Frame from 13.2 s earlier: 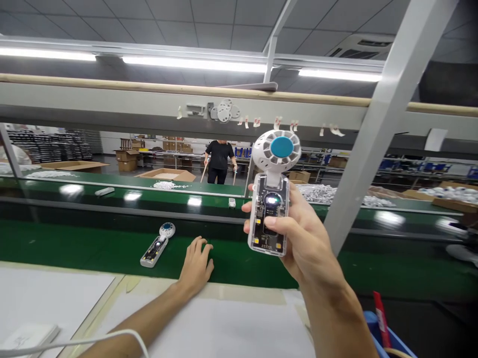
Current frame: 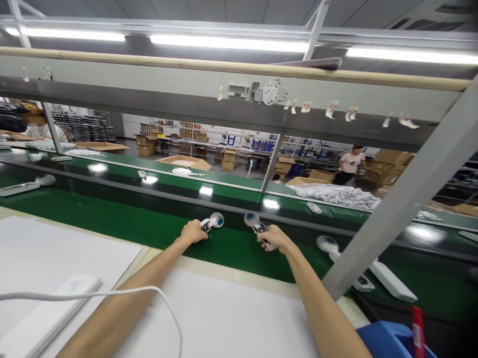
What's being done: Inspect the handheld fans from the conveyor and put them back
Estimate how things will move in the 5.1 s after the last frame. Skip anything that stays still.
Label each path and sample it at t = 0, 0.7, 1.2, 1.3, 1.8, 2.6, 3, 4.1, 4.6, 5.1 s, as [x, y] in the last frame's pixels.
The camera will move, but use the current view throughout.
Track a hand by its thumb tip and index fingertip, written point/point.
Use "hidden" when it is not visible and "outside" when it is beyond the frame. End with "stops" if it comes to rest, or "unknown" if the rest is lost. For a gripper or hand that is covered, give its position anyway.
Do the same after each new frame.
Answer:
white handheld fan with blue center: [208, 225] [220, 187] [223, 187] [222, 188] [222, 189] [221, 190] [217, 195] [210, 218] [196, 230] [158, 224]
white handheld fan with blue center: [259, 230] [264, 189] [269, 190] [267, 188] [270, 187] [268, 188] [268, 193] [294, 224] [285, 243] [258, 247]
white handheld fan with blue center: [344, 264] [344, 264] [344, 264] [344, 264] [344, 264] [344, 264] [344, 264] [344, 264] [344, 264] [212, 232]
white handheld fan with blue center: [388, 278] [388, 278] [388, 278] [388, 278] [388, 278] [388, 278] [388, 278] [388, 278] [388, 278] [251, 238]
left hand: [209, 231]/[203, 229] [232, 204]/[218, 178] [233, 209]/[219, 175] [233, 210]/[219, 174] [230, 213]/[223, 179] [229, 210]/[222, 182] [230, 204]/[224, 187] [210, 208]/[198, 200] [197, 224]/[189, 222] [214, 229]/[203, 233]
right hand: [258, 238]/[261, 234] [256, 205]/[266, 178] [255, 207]/[269, 172] [255, 207]/[269, 172] [257, 211]/[270, 172] [261, 208]/[267, 172] [263, 202]/[259, 183] [272, 218]/[278, 214] [278, 233]/[284, 228] [242, 235]/[250, 238]

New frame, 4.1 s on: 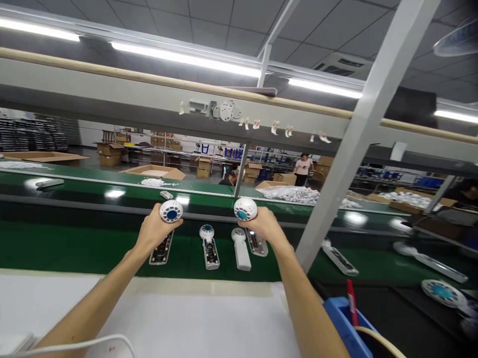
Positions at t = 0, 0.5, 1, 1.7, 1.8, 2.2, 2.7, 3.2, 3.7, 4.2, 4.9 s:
white handheld fan with blue center: [165, 233] [162, 245] [111, 246] stops
white handheld fan with blue center: [252, 227] [252, 244] [228, 253] stops
white handheld fan with blue center: [209, 247] [209, 247] [185, 243] [177, 216] [176, 208] [165, 199] [163, 200] [174, 204] [177, 199] [178, 202] [174, 199]
white handheld fan with blue center: [241, 249] [241, 249] [217, 246] [215, 225] [219, 218] [225, 212] [216, 218] hidden hidden [222, 208] [225, 210]
left hand: [181, 219]/[168, 212] [169, 238]/[161, 237] [188, 240]/[176, 247] [186, 221]/[184, 221] [183, 210]/[184, 210] [178, 205]/[180, 195] [179, 206]/[184, 196] [194, 216]/[189, 194] [198, 218]/[183, 186] [198, 220]/[188, 187] [196, 221]/[185, 188]
right hand: [241, 222]/[246, 218] [249, 235]/[254, 230] [216, 242]/[224, 245] [217, 223]/[213, 224] [220, 217]/[216, 218] [226, 213]/[221, 210] [225, 214]/[212, 211] [226, 228]/[220, 204] [229, 230]/[225, 190] [230, 228]/[226, 194] [235, 231]/[225, 197]

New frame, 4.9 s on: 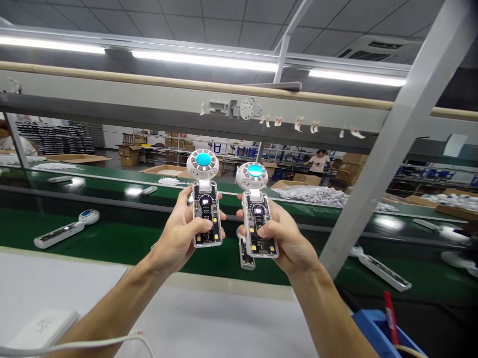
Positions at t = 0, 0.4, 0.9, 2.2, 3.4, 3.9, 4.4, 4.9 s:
white handheld fan with blue center: [205, 198] [205, 197] [206, 200] [160, 204] [203, 245] [180, 246] stops
white handheld fan with blue center: [257, 210] [258, 208] [258, 208] [349, 228] [237, 246] stops
white handheld fan with blue center: [246, 249] [246, 249] [246, 249] [246, 249] [246, 249] [156, 233] [157, 218] [185, 201]
white handheld fan with blue center: [381, 268] [381, 268] [381, 268] [381, 268] [381, 268] [276, 253] [259, 241] [249, 209]
left hand: [218, 220]/[206, 187] [219, 214]/[205, 186] [217, 217]/[207, 189] [190, 199]/[180, 206] [206, 235]/[202, 234] [162, 231]/[151, 227] [164, 222]/[158, 225] [189, 203]/[188, 193]
right hand: [258, 232]/[245, 197] [255, 223]/[248, 196] [253, 225]/[248, 197] [308, 212]/[313, 217] [246, 237]/[251, 236] [264, 247]/[269, 244] [253, 251]/[256, 245] [250, 215]/[247, 203]

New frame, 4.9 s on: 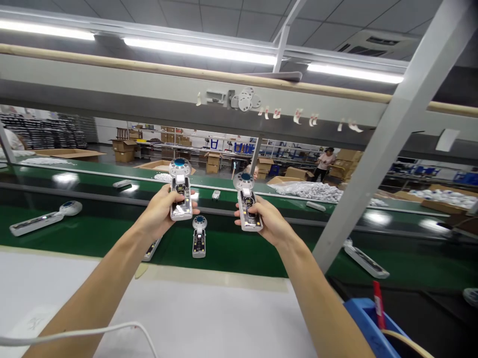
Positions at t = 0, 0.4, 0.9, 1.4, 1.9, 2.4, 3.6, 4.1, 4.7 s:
white handheld fan with blue center: [180, 190] [203, 193] [202, 193] [194, 194] [196, 194] [197, 194] [189, 213] [194, 232] [181, 234]
white handheld fan with blue center: [247, 202] [249, 196] [249, 194] [249, 195] [251, 195] [252, 196] [310, 214] [241, 230] [226, 238]
white handheld fan with blue center: [365, 259] [365, 259] [365, 259] [365, 259] [365, 259] [365, 259] [365, 259] [365, 259] [253, 245]
left hand: [185, 197]/[185, 188] [209, 207]/[205, 188] [215, 212]/[205, 185] [214, 215]/[206, 185] [216, 215]/[207, 184] [214, 216]/[209, 186] [196, 211]/[186, 200] [201, 219]/[196, 203] [188, 223]/[184, 203]
right hand: [248, 209]/[245, 198] [245, 211]/[245, 187] [243, 216]/[245, 183] [243, 218]/[245, 185] [245, 215]/[247, 182] [246, 214]/[247, 182] [266, 213]/[274, 207] [231, 226]/[236, 216] [245, 248]/[248, 245]

